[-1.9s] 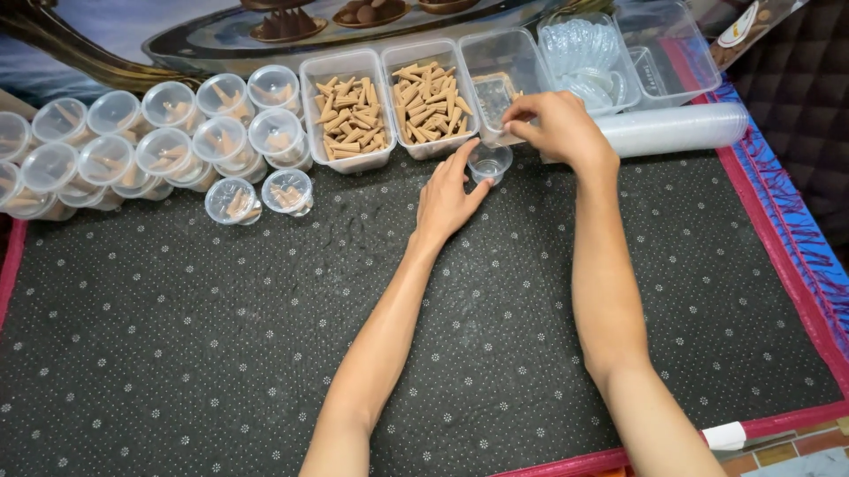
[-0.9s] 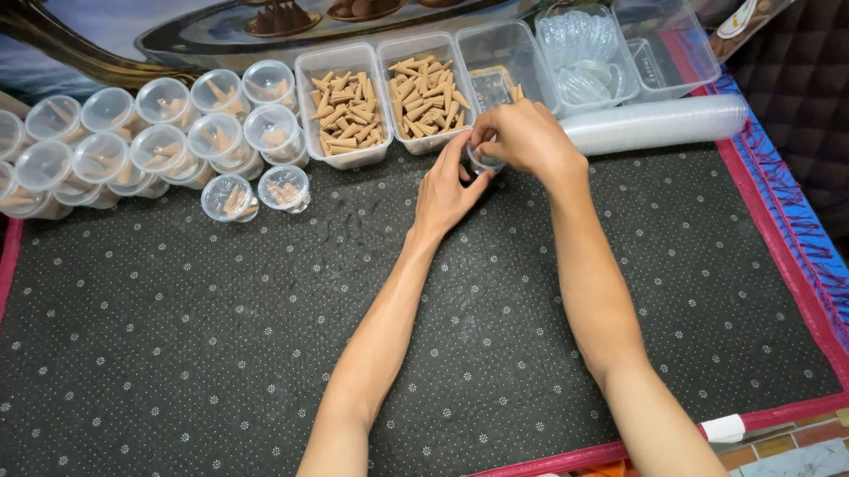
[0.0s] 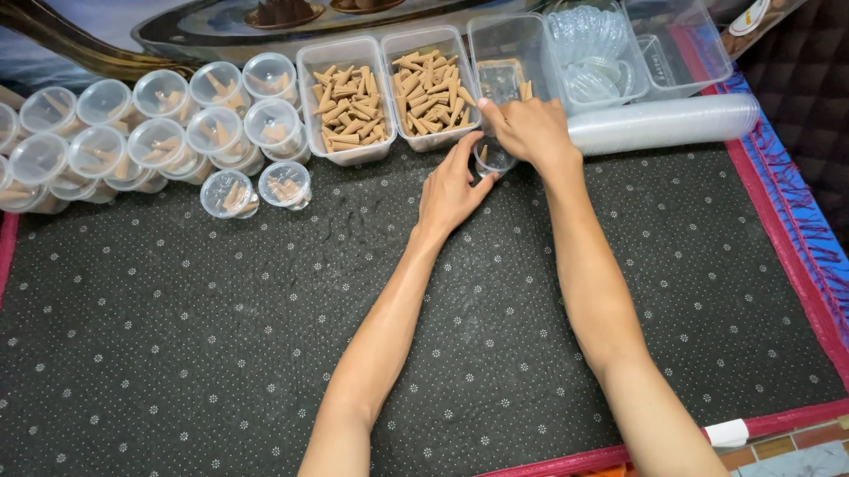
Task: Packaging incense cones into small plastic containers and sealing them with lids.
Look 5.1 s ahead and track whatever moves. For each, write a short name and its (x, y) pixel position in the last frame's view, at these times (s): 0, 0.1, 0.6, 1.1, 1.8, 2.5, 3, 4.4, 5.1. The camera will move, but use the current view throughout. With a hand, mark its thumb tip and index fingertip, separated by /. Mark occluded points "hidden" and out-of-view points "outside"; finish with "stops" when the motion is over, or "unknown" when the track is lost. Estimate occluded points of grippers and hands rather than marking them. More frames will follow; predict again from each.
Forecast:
tan incense cone: hidden hidden hidden (512, 107) (487, 148) stops
right hand: (482, 103)/(499, 135) (479, 103)/(499, 134) (477, 99)/(495, 127) (513, 112)/(500, 106) (496, 148)/(491, 141) (502, 91)/(516, 118) (501, 100)/(514, 125) (501, 99)/(513, 131) (499, 102)/(504, 120)

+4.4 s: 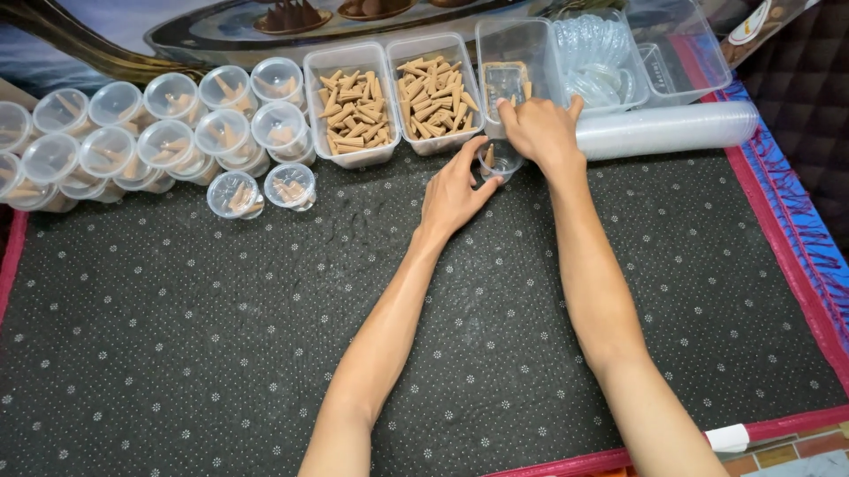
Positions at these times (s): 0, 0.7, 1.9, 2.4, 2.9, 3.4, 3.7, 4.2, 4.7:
small clear plastic cup: (499, 158) (498, 155) (499, 157) (495, 159) (498, 158) (495, 158) (492, 160) (572, 164) (618, 174)
tan incense cone: hidden (505, 110) (498, 160) (498, 160) (498, 160) (498, 160) (527, 162) (577, 166) (618, 178)
left hand: (499, 183)/(485, 139) (497, 181)/(484, 140) (496, 179)/(484, 137) (495, 182)/(484, 137) (496, 183)/(483, 139) (496, 180)/(482, 137) (497, 180)/(482, 136) (568, 185)/(560, 141) (609, 195)/(605, 154)
right hand: (503, 105)/(515, 136) (501, 108)/(506, 125) (519, 93)/(517, 97) (498, 103)/(512, 132) (511, 103)/(516, 99) (515, 149)/(505, 139) (505, 159)/(495, 153) (599, 118)/(593, 114) (610, 100)/(619, 82)

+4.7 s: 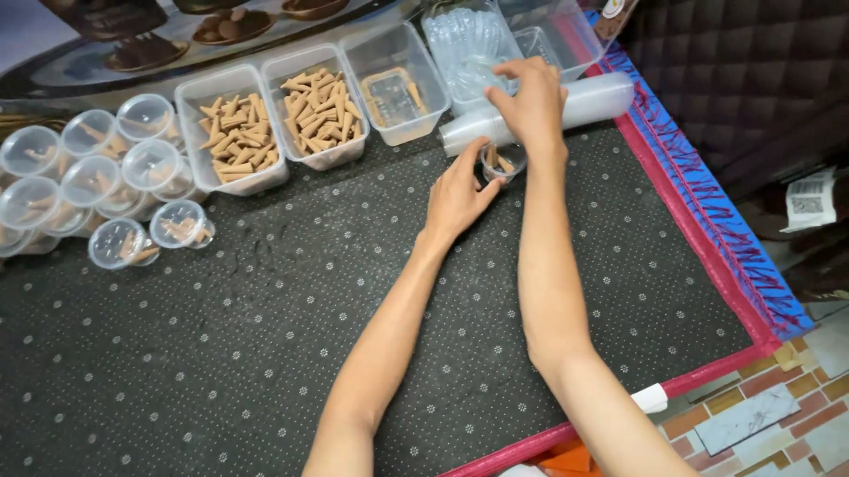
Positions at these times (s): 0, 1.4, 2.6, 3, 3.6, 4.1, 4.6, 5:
left hand: (500, 182)/(489, 142) (503, 181)/(497, 169) (503, 182)/(501, 173) stops
right hand: (486, 88)/(493, 69) (523, 174)/(522, 160) (517, 176)/(507, 160) (514, 171)/(515, 165) (511, 176)/(506, 165) (517, 175)/(510, 160) (514, 171)/(516, 162) (512, 177)/(506, 163)

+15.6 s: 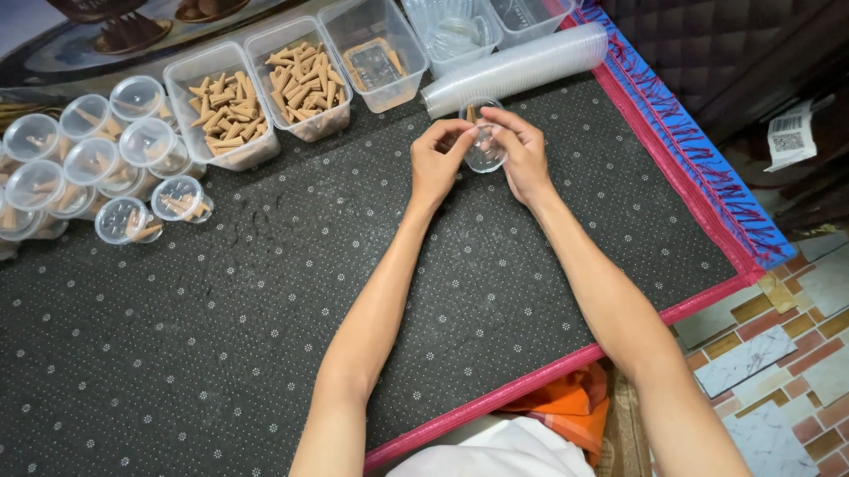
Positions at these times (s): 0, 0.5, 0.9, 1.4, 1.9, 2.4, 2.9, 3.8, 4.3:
small clear plastic cup: (482, 114) (480, 121) (483, 136) (460, 133) (463, 135) (463, 137) (463, 139) (462, 132) (461, 130)
round clear plastic lid: (484, 150) (512, 132) (506, 114) (471, 120) (472, 123) (471, 122) (468, 125) (465, 118) (462, 122)
left hand: (479, 131)/(476, 123) (483, 140)/(477, 121) (487, 151)/(480, 126) (476, 135)/(446, 113) (480, 143)/(454, 118) (464, 126)/(453, 98) (473, 130)/(462, 105) (460, 126)/(460, 105) (458, 125)/(450, 100)
right hand: (490, 123)/(483, 109) (525, 106)/(526, 105) (513, 112)/(502, 94) (480, 134)/(469, 114) (480, 135)/(468, 113) (482, 132)/(477, 113) (481, 129)/(475, 117) (489, 120)/(482, 116) (471, 130)/(475, 106)

